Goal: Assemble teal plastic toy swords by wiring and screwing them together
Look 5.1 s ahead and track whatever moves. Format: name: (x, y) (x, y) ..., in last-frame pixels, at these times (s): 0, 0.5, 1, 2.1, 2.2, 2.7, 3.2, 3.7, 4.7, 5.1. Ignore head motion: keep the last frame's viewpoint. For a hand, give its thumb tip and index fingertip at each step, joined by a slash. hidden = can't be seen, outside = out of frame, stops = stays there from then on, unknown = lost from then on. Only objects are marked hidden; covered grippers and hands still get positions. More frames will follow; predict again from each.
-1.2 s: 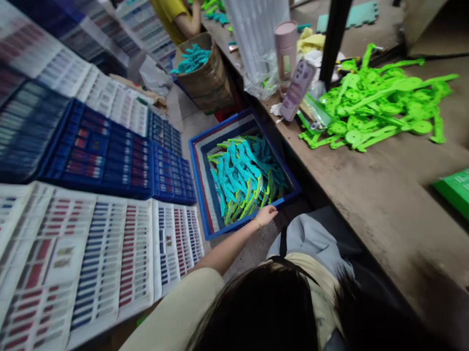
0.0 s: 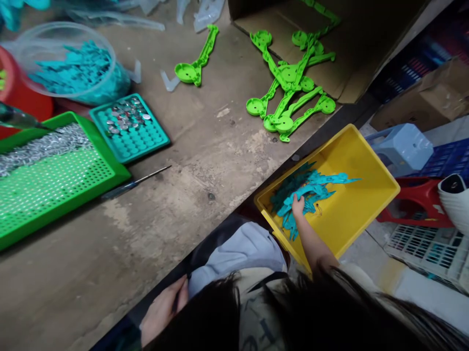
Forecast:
teal plastic sword shell half: (311, 187) (348, 179) (314, 208) (138, 271) (75, 337) outside outside outside outside outside
thin red wires with LEDs: hidden (367, 180) hidden hidden hidden outside (57, 329) (76, 307) (107, 270) (110, 265)
right hand: (294, 192)/(297, 192) (320, 188)/(321, 188) (307, 200)/(302, 200) (215, 272)/(201, 272) (205, 269)/(197, 269) (134, 120)/(141, 123) (108, 166)/(117, 156) (41, 279)/(59, 269) (137, 132)/(142, 132) (57, 251)/(65, 247)

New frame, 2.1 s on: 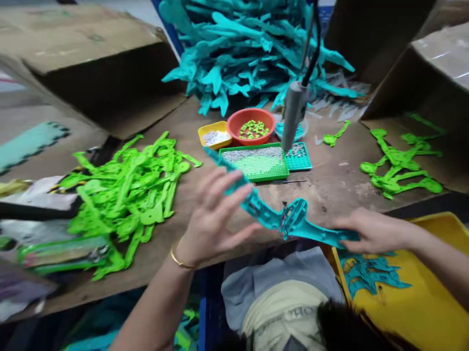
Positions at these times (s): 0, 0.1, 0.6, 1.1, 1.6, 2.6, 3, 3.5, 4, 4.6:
teal plastic sword shell half: (292, 220) (284, 228) (212, 243) (228, 177) (250, 174) (254, 171) (254, 172) (250, 173) (248, 173) (244, 184)
thin red wires with LEDs: hidden hidden (247, 261) (261, 224) (268, 219) (280, 211) (279, 210) (279, 209) (273, 206) (265, 202)
left hand: (252, 220)/(243, 189) (256, 244)/(258, 215) (212, 276)/(213, 267) (245, 191)/(243, 188) (260, 191)/(263, 187) (270, 186)/(264, 186) (265, 183)/(267, 184) (269, 189)/(262, 187) (259, 185)/(261, 187) (264, 203)/(260, 197)
right hand: (345, 243)/(329, 241) (343, 237)/(330, 236) (310, 152)/(309, 153) (304, 167)/(304, 164) (266, 199)/(264, 199) (299, 156)/(298, 156) (272, 191)/(269, 191) (307, 153)/(304, 153) (280, 191)/(278, 191) (262, 201)/(269, 194)

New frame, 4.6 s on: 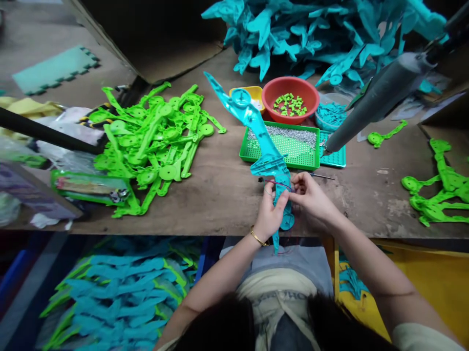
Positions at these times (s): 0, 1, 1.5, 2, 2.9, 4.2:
teal plastic sword shell half: (270, 164) (251, 192) (255, 194) (260, 203) (269, 200) (274, 204)
thin red wires with LEDs: (288, 190) (295, 199) (282, 199) (315, 191) (345, 195) (293, 191)
left hand: (288, 191)/(283, 182) (289, 216)/(270, 193) (263, 214)/(260, 201) (266, 216)/(266, 212) (327, 203)/(320, 198) (297, 165)/(299, 156)
right hand: (286, 189)/(295, 182) (302, 195)/(301, 180) (306, 255)/(309, 251) (361, 202)/(360, 180) (317, 238)/(312, 234) (321, 244)/(315, 238)

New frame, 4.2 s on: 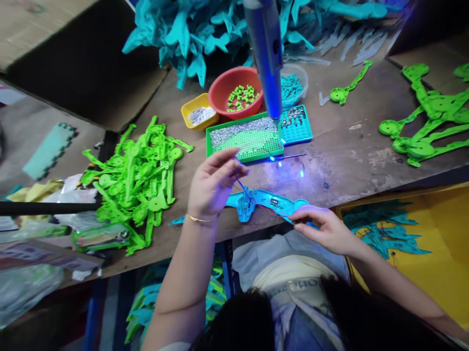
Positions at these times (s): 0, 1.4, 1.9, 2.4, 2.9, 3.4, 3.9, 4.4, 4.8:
teal plastic sword shell half: (246, 203) (231, 206) (283, 187) (298, 180) (285, 186) (287, 189) (289, 190) (289, 189) (286, 187)
thin red wires with LEDs: (245, 187) (212, 192) (226, 182) (240, 173) (270, 199) hidden hidden hidden hidden
left hand: (236, 162)/(237, 152) (182, 171)/(198, 161) unknown
right hand: (295, 227)/(289, 222) (301, 207)/(291, 190) (227, 204)/(221, 198) (258, 168)/(250, 170) (278, 186)/(284, 187) (304, 180)/(313, 180) (300, 189)/(306, 192) (294, 190)/(299, 193) (296, 188)/(294, 184)

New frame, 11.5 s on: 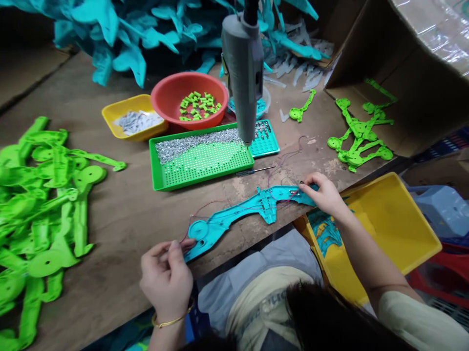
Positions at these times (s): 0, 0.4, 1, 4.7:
thin red wires with LEDs: (213, 205) (206, 211) (196, 220) (180, 247)
right hand: (300, 185)/(305, 188) (292, 188)/(294, 191) (312, 181)/(308, 175) (307, 206)/(298, 185)

